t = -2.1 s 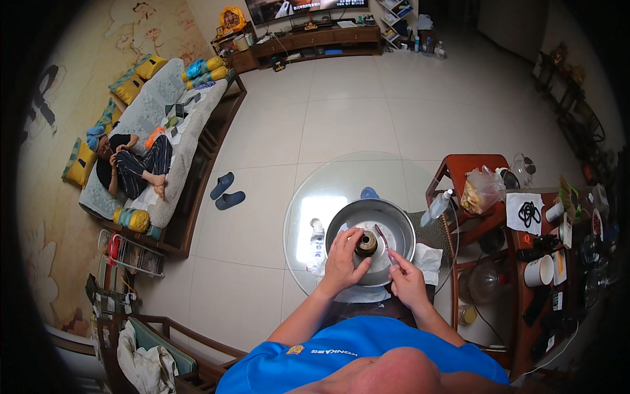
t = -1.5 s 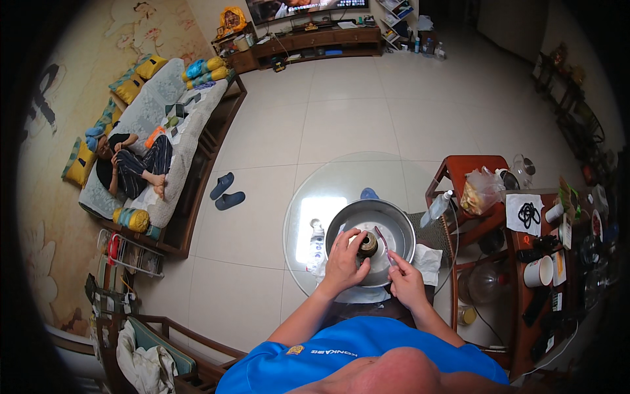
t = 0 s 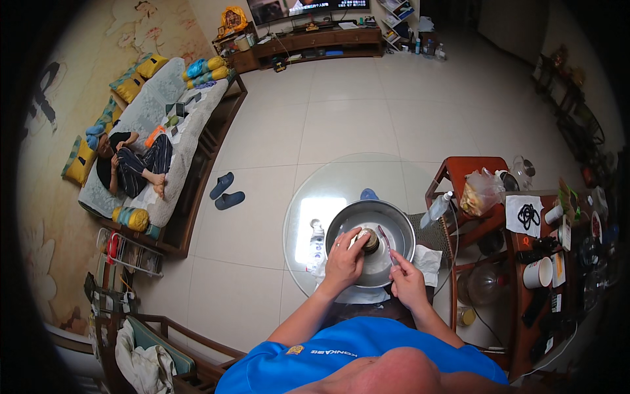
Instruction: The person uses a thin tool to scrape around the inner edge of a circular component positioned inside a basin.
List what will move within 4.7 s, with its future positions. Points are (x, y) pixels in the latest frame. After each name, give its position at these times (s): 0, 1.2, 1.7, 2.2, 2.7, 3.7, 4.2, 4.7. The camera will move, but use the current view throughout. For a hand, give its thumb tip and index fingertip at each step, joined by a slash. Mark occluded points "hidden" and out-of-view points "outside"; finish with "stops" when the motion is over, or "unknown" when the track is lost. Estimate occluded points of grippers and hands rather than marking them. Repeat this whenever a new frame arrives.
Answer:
pink toothbrush: (388, 245) (387, 246) (384, 242) (381, 246) (380, 253) (388, 264) stops
left hand: (361, 252)/(367, 234) (367, 256)/(367, 233) (367, 256)/(367, 233) stops
right hand: (391, 268)/(389, 252) (390, 267)/(388, 251) (390, 268)/(387, 251) (383, 270)/(384, 256) (378, 278)/(381, 259) outside (349, 348)/(330, 351) (391, 353)/(359, 359)

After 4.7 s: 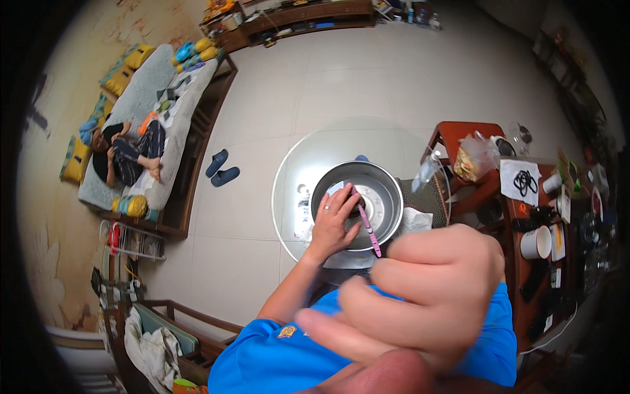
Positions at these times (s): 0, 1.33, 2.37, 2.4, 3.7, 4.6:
pink toothbrush: (369, 230) (385, 208) (373, 213) (373, 212) (370, 216) (374, 212)
left hand: (358, 224)/(357, 194) (360, 220)/(353, 191) (355, 215)/(344, 194) stops
right hand: (355, 314)/(309, 315) (390, 231)/(390, 224) (380, 238)/(377, 220) stops

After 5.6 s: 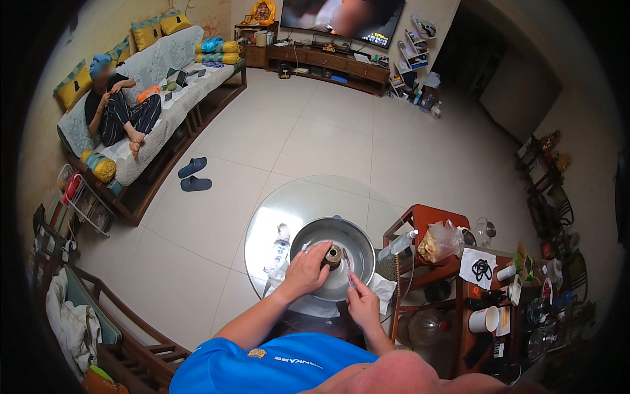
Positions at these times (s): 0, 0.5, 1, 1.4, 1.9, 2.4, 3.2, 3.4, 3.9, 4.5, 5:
pink toothbrush: (351, 270) (353, 267) (351, 268) (357, 258) (362, 256) (357, 264) (354, 268) (355, 265) (349, 267) stops
right hand: (350, 289)/(350, 274) (353, 288)/(352, 273) (352, 288)/(352, 274) (361, 274)/(359, 261) (367, 273)/(365, 260) (364, 274)/(362, 262) (354, 283)/(353, 267) (353, 287)/(353, 271) stops

